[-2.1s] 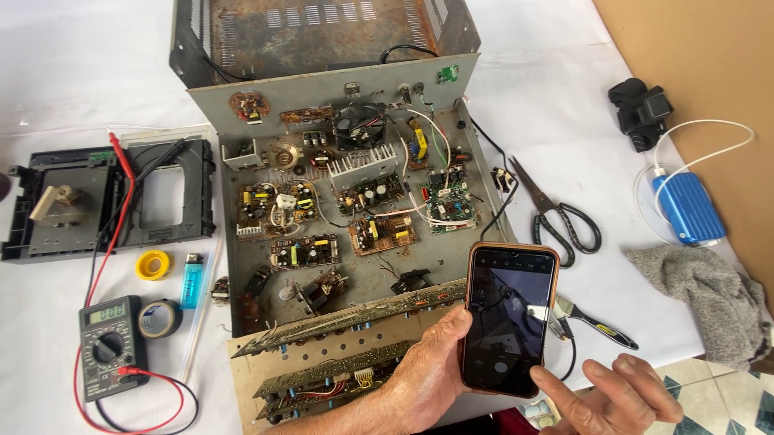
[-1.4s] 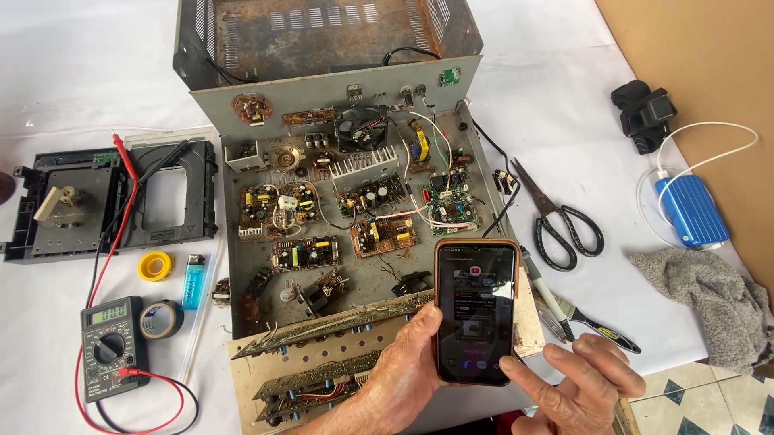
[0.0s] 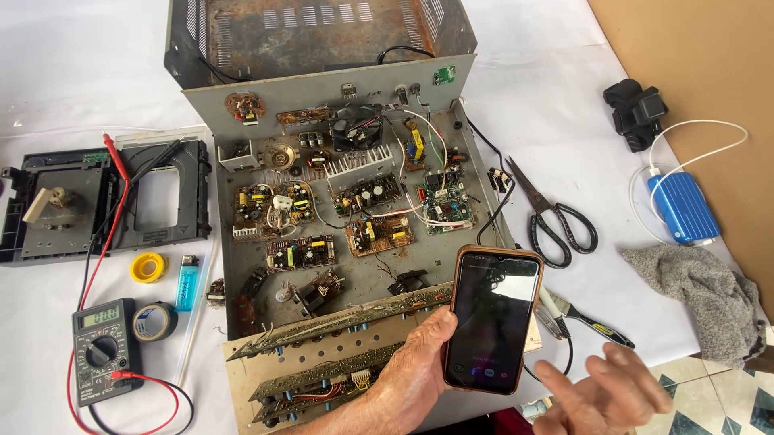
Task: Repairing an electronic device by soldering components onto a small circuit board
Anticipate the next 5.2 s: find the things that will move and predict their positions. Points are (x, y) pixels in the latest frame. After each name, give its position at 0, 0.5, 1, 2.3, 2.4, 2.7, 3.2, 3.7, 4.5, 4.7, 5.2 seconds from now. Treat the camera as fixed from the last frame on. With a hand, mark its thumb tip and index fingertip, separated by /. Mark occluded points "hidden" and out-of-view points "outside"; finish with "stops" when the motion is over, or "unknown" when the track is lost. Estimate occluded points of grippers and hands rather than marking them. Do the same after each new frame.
smartphone in orange case: (492, 320) (498, 320) (502, 321) (505, 317) (504, 317) (504, 317) (508, 318) (509, 321) (510, 324) (508, 323) (514, 337)
left hand: (454, 311)/(488, 311) (458, 312)/(498, 306) (461, 312)/(499, 310) (464, 310)/(499, 309) (463, 310)/(498, 305) (464, 309)/(497, 306) (464, 311)/(501, 312) (466, 311)/(500, 306) (470, 313)/(505, 321) (471, 314)/(506, 312) (473, 321)/(501, 319)
right hand: outside/(550, 356) (520, 434)/(518, 371) (524, 424)/(519, 361) outside/(482, 387) outside/(479, 384) outside/(489, 380) (478, 430)/(478, 383) outside/(504, 377) (481, 431)/(477, 377) outside/(504, 373) (559, 434)/(567, 359)

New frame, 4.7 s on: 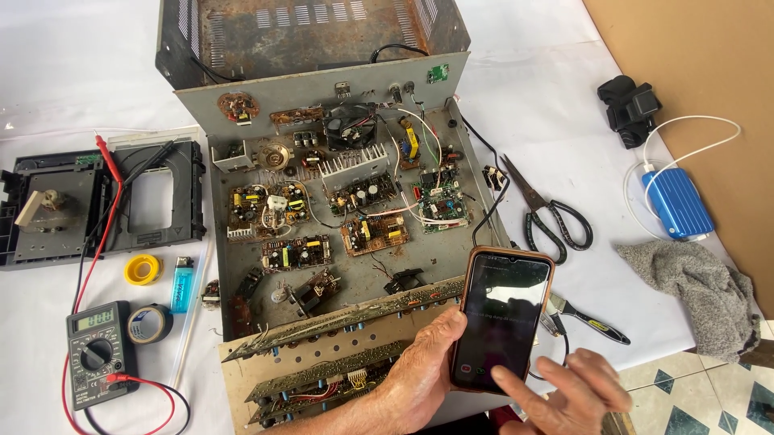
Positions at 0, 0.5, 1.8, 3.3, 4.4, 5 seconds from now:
smartphone in orange case: (501, 320) (508, 334) (524, 363) (524, 361) (523, 346) (525, 347)
left hand: (463, 311)/(499, 309) (466, 318)/(495, 316) (480, 340)/(488, 338) (483, 339)/(514, 339) (476, 328)/(513, 324) (480, 332)/(515, 325)
right hand: (495, 433)/(498, 370) (553, 430)/(561, 354) (620, 414)/(606, 336) (621, 412)/(597, 340) (621, 425)/(599, 339) (618, 413)/(600, 337)

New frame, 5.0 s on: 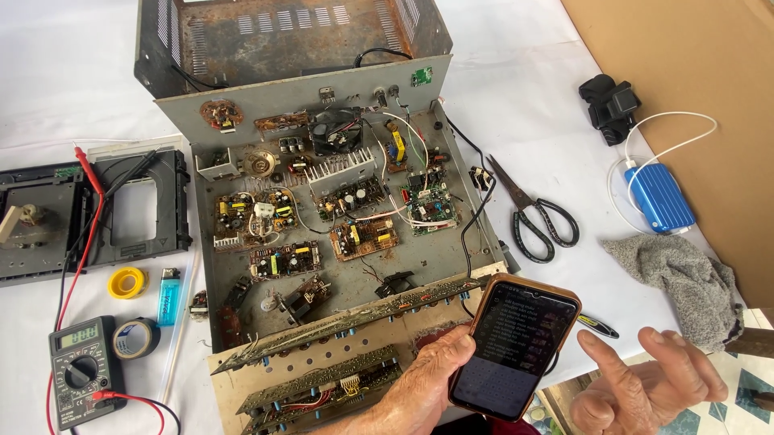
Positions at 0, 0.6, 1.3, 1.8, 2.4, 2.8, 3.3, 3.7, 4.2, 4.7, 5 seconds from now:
left hand: (469, 333)/(504, 325) (469, 330)/(506, 329) (472, 335)/(508, 329) (472, 334)/(503, 328) (476, 338)/(505, 333) (474, 338)/(506, 337) (474, 337)/(507, 342) (475, 336)/(504, 347) (475, 333)/(508, 338) (476, 334)/(507, 343) (480, 336)/(510, 344)
right hand: (605, 409)/(587, 334) (593, 421)/(575, 344) (588, 379)/(591, 325) (578, 379)/(579, 323) (569, 385)/(565, 327) (567, 386)/(566, 326) (570, 389)/(568, 331) (567, 391)/(565, 331) (567, 391)/(565, 335) (562, 393)/(561, 335) (560, 391)/(560, 333)

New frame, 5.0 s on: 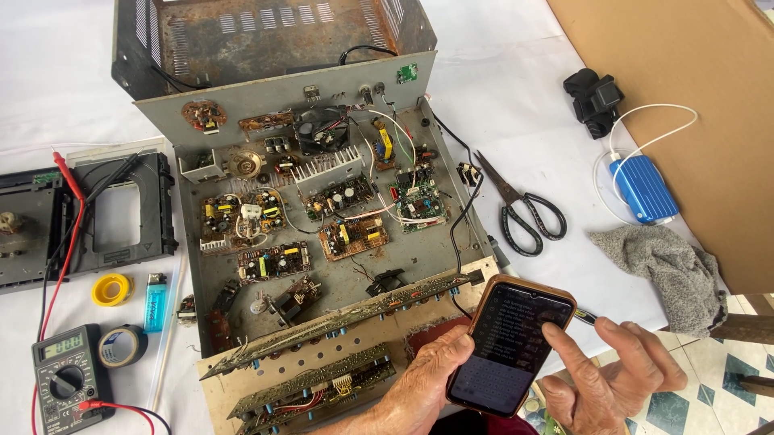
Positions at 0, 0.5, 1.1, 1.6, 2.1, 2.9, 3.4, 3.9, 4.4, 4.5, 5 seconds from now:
left hand: (470, 332)/(501, 339) (468, 329)/(503, 329) (470, 331)/(503, 328) (465, 333)/(469, 325) (467, 336)/(480, 326) (478, 330)/(509, 331) (474, 329)/(508, 330) (476, 331)/(508, 331) (472, 329)/(500, 325) (474, 329)/(502, 328) (476, 332)/(471, 328)
right hand: (549, 384)/(549, 326) (577, 398)/(567, 334) (554, 379)/(555, 320) (568, 387)/(564, 326) (573, 392)/(564, 332) (552, 382)/(557, 331) (550, 384)/(552, 333) (539, 395)/(534, 337) (590, 399)/(582, 338) (597, 389)/(588, 333) (596, 380)/(595, 324)

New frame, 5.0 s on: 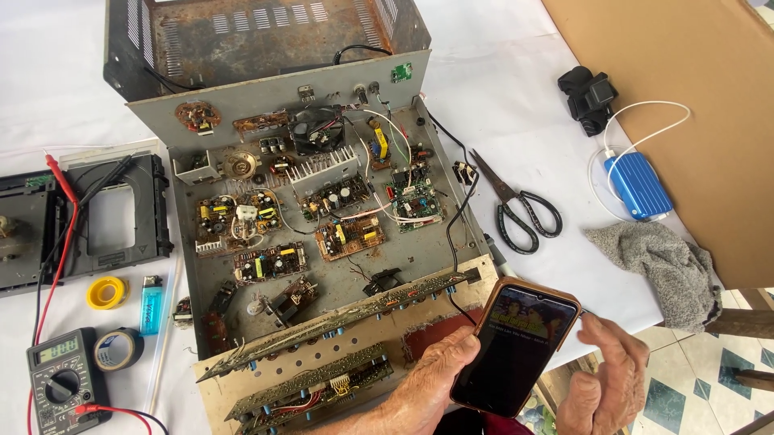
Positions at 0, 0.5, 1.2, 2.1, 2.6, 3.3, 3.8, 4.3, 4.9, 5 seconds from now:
left hand: (472, 332)/(467, 327) (472, 335)/(470, 328) (472, 335)/(480, 326) (473, 334)/(471, 331) (476, 334)/(495, 333) (477, 337)/(475, 333) (475, 337)/(481, 334) (468, 329)/(515, 344) (475, 337)/(502, 348) (476, 336)/(500, 353)
right hand: (591, 378)/(590, 322) (582, 370)/(573, 325) (584, 371)/(574, 330) (580, 369)/(580, 333) (575, 374)/(573, 339) (575, 375)/(581, 331) (579, 379)/(590, 329) (583, 390)/(590, 340) (579, 388)/(587, 344) (576, 386)/(585, 342)

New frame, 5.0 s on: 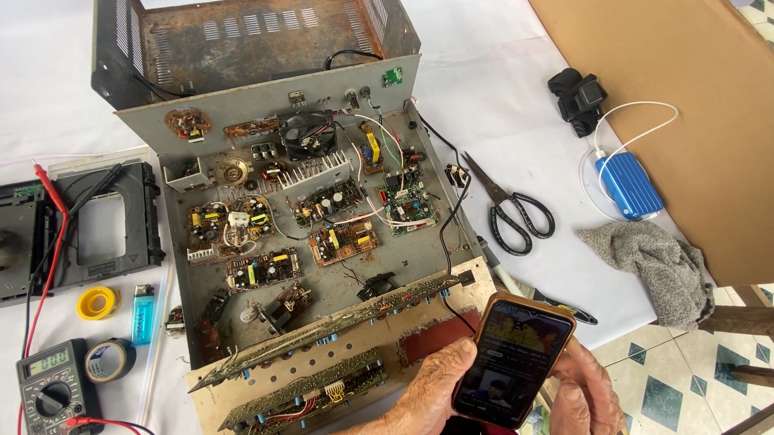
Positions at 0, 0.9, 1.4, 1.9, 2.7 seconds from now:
smartphone in orange case: (513, 361) (517, 362) (519, 364) (522, 365) (530, 333)
left hand: (470, 338)/(495, 355) (471, 337)/(487, 339) (472, 337)/(498, 337) (476, 338)/(512, 334) (495, 349)/(525, 329)
right hand: (571, 386)/(579, 342) (576, 391)/(582, 341) (573, 393)/(580, 339) (553, 388)/(547, 356) (495, 390)/(557, 311)

